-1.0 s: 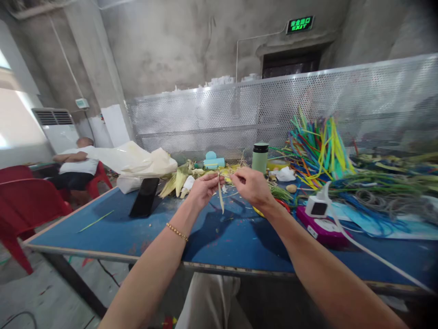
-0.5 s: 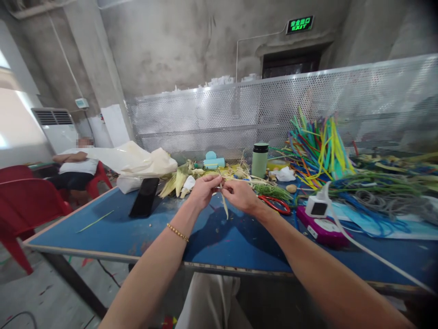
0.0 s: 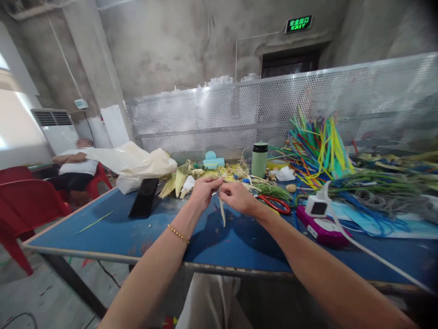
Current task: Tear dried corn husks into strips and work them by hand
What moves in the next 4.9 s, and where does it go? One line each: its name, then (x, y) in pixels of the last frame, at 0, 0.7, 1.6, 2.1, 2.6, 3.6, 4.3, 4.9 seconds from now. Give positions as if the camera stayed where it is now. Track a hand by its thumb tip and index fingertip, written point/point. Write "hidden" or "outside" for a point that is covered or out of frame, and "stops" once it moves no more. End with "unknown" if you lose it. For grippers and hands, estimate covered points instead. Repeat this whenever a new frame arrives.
pale dried corn husk strips: (220, 196) (226, 187) stops
left hand: (226, 180)/(223, 182) (229, 186)/(227, 188) stops
right hand: (222, 194)/(227, 200) (235, 175)/(231, 173) (227, 182)/(229, 184) (227, 182)/(231, 184) (227, 179)/(230, 185) (225, 179)/(228, 184) (227, 174)/(230, 184) (228, 184)/(227, 187)

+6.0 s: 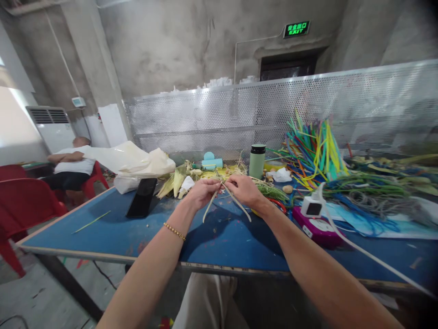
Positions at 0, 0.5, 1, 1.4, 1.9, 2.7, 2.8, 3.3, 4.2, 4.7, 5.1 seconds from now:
pale dried corn husk strips: (222, 186) (220, 187) (221, 187) (217, 186) (215, 192) (220, 189) (220, 189) (216, 191) stops
left hand: (223, 185)/(223, 185) (225, 184)/(222, 185) (224, 183)/(220, 188) (221, 180)/(221, 183) (219, 179)/(215, 177) (221, 178)/(219, 175) (222, 179)/(220, 175) (219, 179)/(217, 174) stops
right hand: (226, 183)/(226, 189) (224, 184)/(224, 188) (223, 184)/(225, 189) (222, 183)/(224, 187) (214, 192)/(220, 200) (218, 182)/(222, 188) (218, 183)/(221, 189) (212, 191)/(219, 196) (214, 193)/(219, 197) stops

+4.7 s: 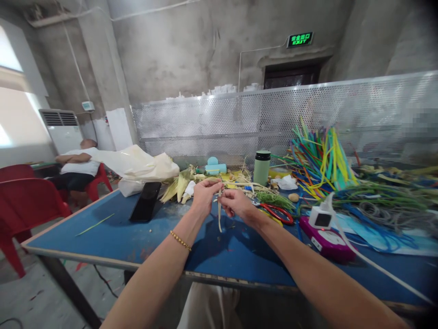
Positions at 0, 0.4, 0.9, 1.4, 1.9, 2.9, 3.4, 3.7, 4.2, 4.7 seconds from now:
pale dried corn husk strips: (220, 196) (218, 197) (224, 191) (228, 191) (232, 193) (232, 194) (230, 195) (222, 192) (216, 193) (223, 192)
left hand: (225, 185)/(221, 182) (224, 186)/(220, 182) (226, 188)/(223, 183) (231, 195)/(230, 185) (234, 197)/(233, 198) (237, 194)/(232, 200) (237, 197)/(231, 201) (225, 186)/(225, 189) (218, 181)/(216, 186) (229, 187)/(226, 192)
right hand: (217, 200)/(224, 205) (217, 202)/(223, 206) (237, 176)/(234, 184) (231, 180)/(229, 184) (236, 180)/(237, 186) (233, 185)/(235, 193) (232, 187)/(234, 193) (236, 182)/(238, 190) (221, 193)/(226, 200) (228, 190)/(228, 195)

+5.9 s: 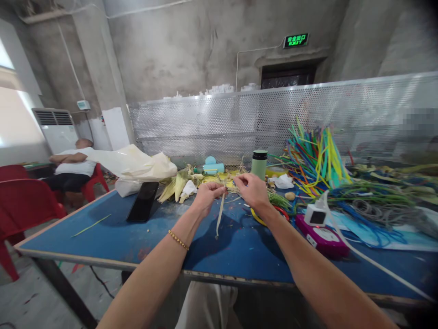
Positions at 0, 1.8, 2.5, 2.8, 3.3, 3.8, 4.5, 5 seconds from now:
pale dried corn husk strips: (224, 192) (232, 198) (235, 202) (234, 203) (235, 202) (222, 194) (230, 193) (230, 195)
left hand: (230, 189)/(227, 193) (239, 201)/(237, 206) (236, 206)/(236, 212) (235, 209)/(236, 214) (239, 208)/(236, 210) (221, 192)/(222, 193) (232, 194)/(231, 198) (229, 195)/(231, 202)
right hand: (236, 178)/(236, 183) (229, 185)/(234, 195) (232, 181)/(231, 180) (232, 181)/(233, 179) (230, 182)/(234, 181) (226, 184)/(227, 183) (231, 177)/(231, 178) (227, 183)/(228, 184)

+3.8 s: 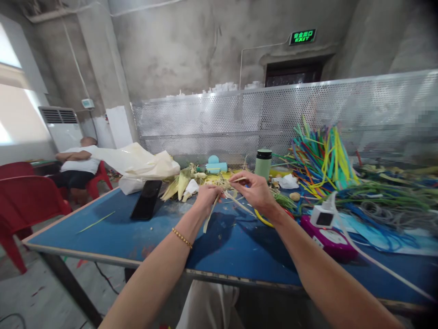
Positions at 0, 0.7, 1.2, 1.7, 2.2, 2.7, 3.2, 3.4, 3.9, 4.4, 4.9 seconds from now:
pale dried corn husk strips: (225, 193) (233, 193) (233, 194) (236, 196) (232, 197) (227, 194) (226, 194) (227, 193) (226, 192) (224, 192) (220, 188)
left hand: (223, 191)/(225, 192) (235, 193)/(234, 198) (232, 195)/(234, 202) (241, 199)/(239, 202) (236, 201)/(235, 201) (233, 194)/(233, 193) (229, 194)/(229, 190) (230, 195)/(230, 193) (228, 194)/(229, 192) (230, 186)/(231, 189) (224, 183)/(223, 187)
right hand: (229, 183)/(230, 182) (234, 177)/(234, 177) (230, 182)/(231, 183) (232, 180)/(234, 180) (231, 181)/(230, 186) (229, 187)/(226, 188) (231, 187)/(227, 189) (231, 187)/(226, 189) (232, 187)/(227, 189) (232, 188)/(226, 191) (246, 183)/(232, 181)

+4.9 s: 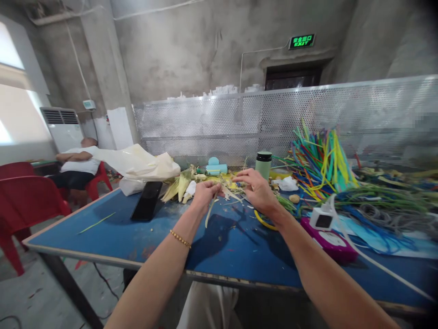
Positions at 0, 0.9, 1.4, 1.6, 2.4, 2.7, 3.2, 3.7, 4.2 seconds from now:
pale dried corn husk strips: (221, 190) (221, 195) (215, 196) (216, 197) (216, 198) (217, 197) (221, 197) (224, 193) (230, 186)
right hand: (246, 185)/(232, 183) (251, 175)/(248, 173) (221, 195)/(218, 195) (220, 195)/(218, 193) (220, 194)/(221, 195) (219, 195)/(221, 196) (220, 192)/(221, 194) (222, 192)/(221, 193) (231, 185)/(232, 187)

